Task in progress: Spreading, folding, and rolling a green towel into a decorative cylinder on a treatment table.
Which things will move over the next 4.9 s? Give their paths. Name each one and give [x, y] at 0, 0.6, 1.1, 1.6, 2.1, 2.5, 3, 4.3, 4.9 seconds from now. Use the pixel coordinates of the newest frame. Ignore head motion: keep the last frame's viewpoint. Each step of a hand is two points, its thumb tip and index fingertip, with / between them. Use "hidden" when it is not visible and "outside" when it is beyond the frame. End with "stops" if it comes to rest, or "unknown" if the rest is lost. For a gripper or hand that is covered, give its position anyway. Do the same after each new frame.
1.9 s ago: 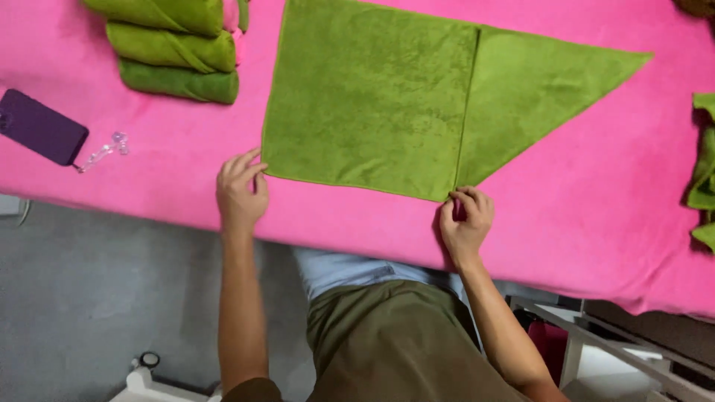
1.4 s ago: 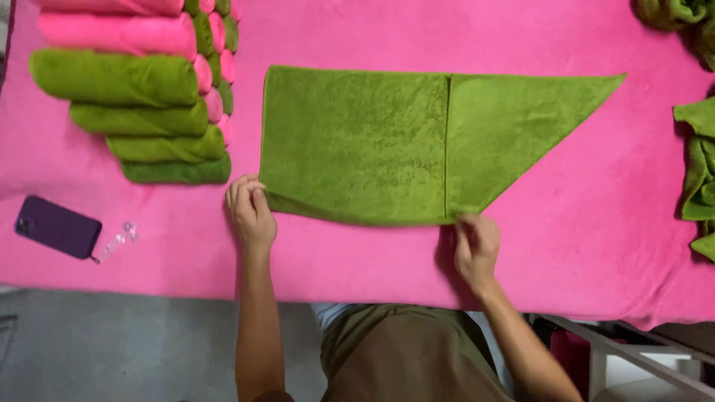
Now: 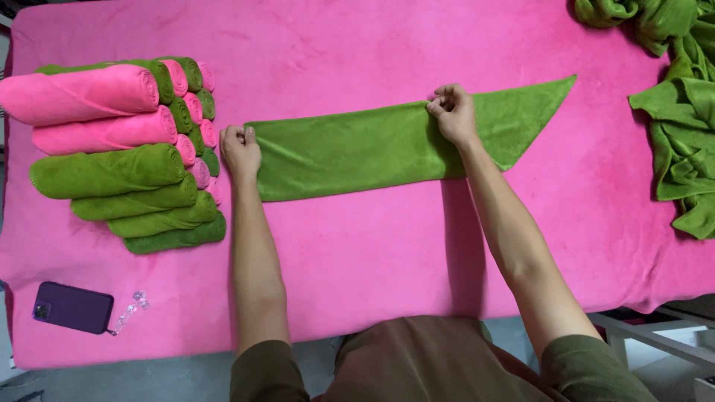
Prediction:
left hand: [251, 130]/[246, 134] [317, 150]/[294, 131] [298, 143]/[266, 121] stops
right hand: [426, 105]/[432, 91] [399, 148]/[407, 119] [400, 144]/[409, 116] [427, 357]/outside [380, 359]/[372, 345] [411, 192]/[424, 157] [481, 159]/[495, 158] [429, 125]/[430, 118] [447, 164]/[470, 137]

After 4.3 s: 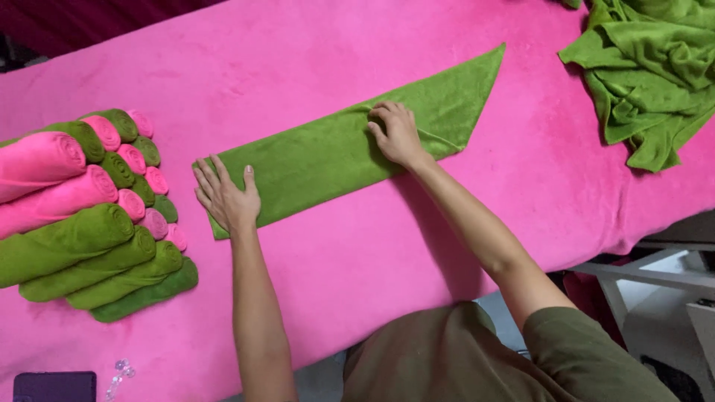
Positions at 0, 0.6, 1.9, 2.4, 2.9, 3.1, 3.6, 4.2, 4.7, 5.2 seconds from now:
left hand: [250, 169]/[212, 156] [249, 168]/[212, 155] [348, 158]/[324, 136] [251, 168]/[213, 154] stops
right hand: [369, 124]/[369, 118] [395, 158]/[410, 127] [347, 154]/[358, 116] [349, 152]/[359, 115] [384, 178]/[383, 141] [425, 183]/[431, 147] [452, 185]/[452, 169] [436, 148]/[436, 149] [437, 140]/[450, 144] [448, 123]/[443, 117]

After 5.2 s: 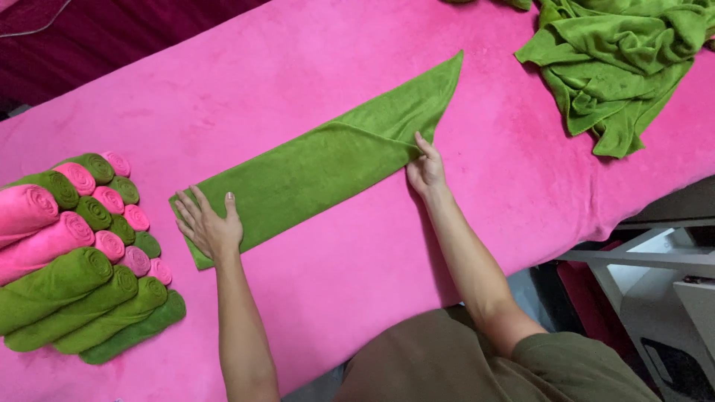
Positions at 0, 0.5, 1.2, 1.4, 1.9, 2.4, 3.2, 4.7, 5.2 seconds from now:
green towel: [324, 168] [322, 171] [325, 167] [324, 168] [390, 184] [406, 193] [297, 207] [299, 202] [290, 213]
left hand: [231, 196]/[191, 187] [241, 222]/[213, 203] [231, 271]/[215, 235] [228, 267]/[214, 235] [298, 297]/[303, 272] [371, 292]/[372, 278] [301, 320]/[309, 316] [310, 322]/[317, 319] [309, 321]/[314, 330]
right hand: [416, 131]/[412, 126] [406, 150]/[414, 142] [420, 140]/[420, 132] [420, 137]/[419, 131] [485, 84]/[484, 81] [400, 33]/[384, 33] [244, 67]/[259, 54] [213, 131]/[206, 139] [255, 124]/[256, 114]

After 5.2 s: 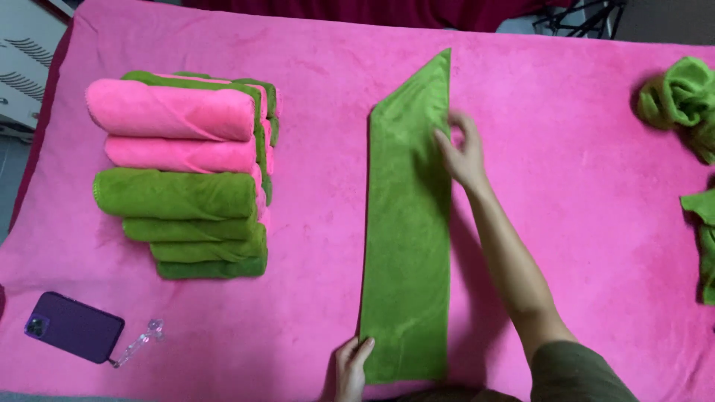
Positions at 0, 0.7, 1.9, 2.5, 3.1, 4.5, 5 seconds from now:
green towel: [408, 229] [408, 223] [427, 219] [416, 231] [418, 240] [416, 225] [416, 225]
left hand: [372, 341]/[372, 353] [363, 344]/[348, 323] [382, 272]/[365, 261] [377, 322]/[354, 306] [379, 324]/[361, 309] [397, 287]/[400, 265] [414, 282]/[396, 252]
right hand: [434, 135]/[440, 126] [434, 348]/[461, 343] [490, 273]/[494, 284] [460, 317]/[471, 300] [465, 320]/[476, 303] [399, 287]/[393, 260] [420, 286]/[441, 250]

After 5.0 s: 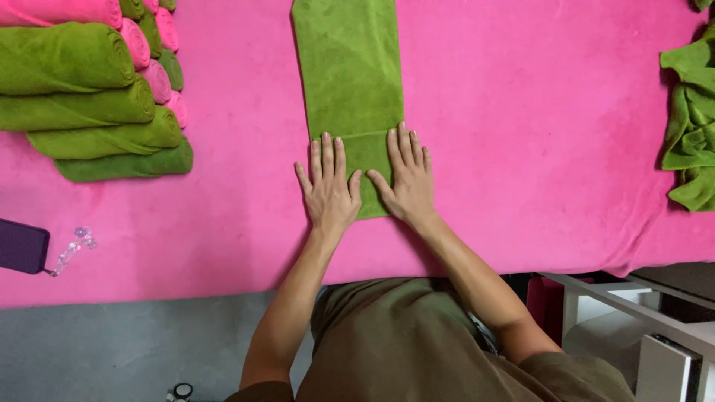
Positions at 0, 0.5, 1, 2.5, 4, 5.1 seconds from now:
green towel: [353, 98] [353, 98] [353, 98] [360, 127] [361, 123] [356, 102]
left hand: [359, 171]/[339, 140] [359, 181]/[343, 149] [353, 241]/[332, 217] [347, 222]/[358, 216] [358, 225]/[356, 212] [346, 197]/[356, 188]
right hand: [367, 175]/[388, 134] [325, 178]/[316, 145] [320, 180]/[314, 145] [400, 214]/[398, 210] [406, 205]/[397, 203] [402, 172]/[396, 170]

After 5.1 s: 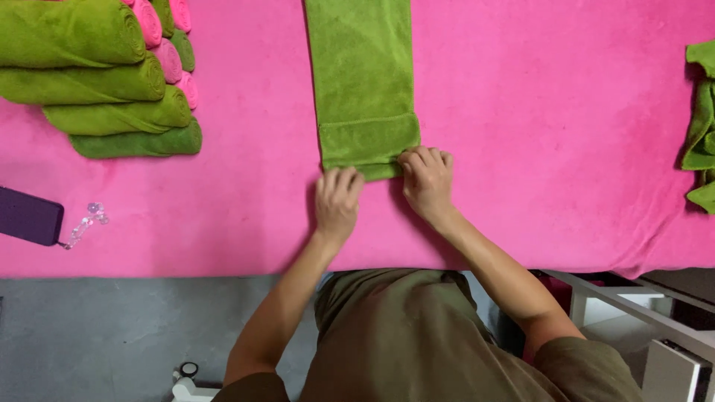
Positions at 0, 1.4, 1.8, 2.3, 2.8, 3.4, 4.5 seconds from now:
green towel: [363, 89] [364, 92] [363, 99] [363, 96] [360, 83] [365, 91] [359, 67]
left hand: [350, 186]/[360, 177] [357, 177]/[361, 171] [367, 190]/[380, 167] [375, 196]/[381, 166] [375, 196]/[382, 166] [376, 168]/[385, 148] [362, 148]/[364, 134]
right hand: [407, 162]/[401, 160] [402, 166]/[401, 164] [395, 153]/[390, 126] [376, 128]/[377, 117] [334, 130]/[334, 116] [404, 171]/[402, 155] [368, 164]/[353, 122]

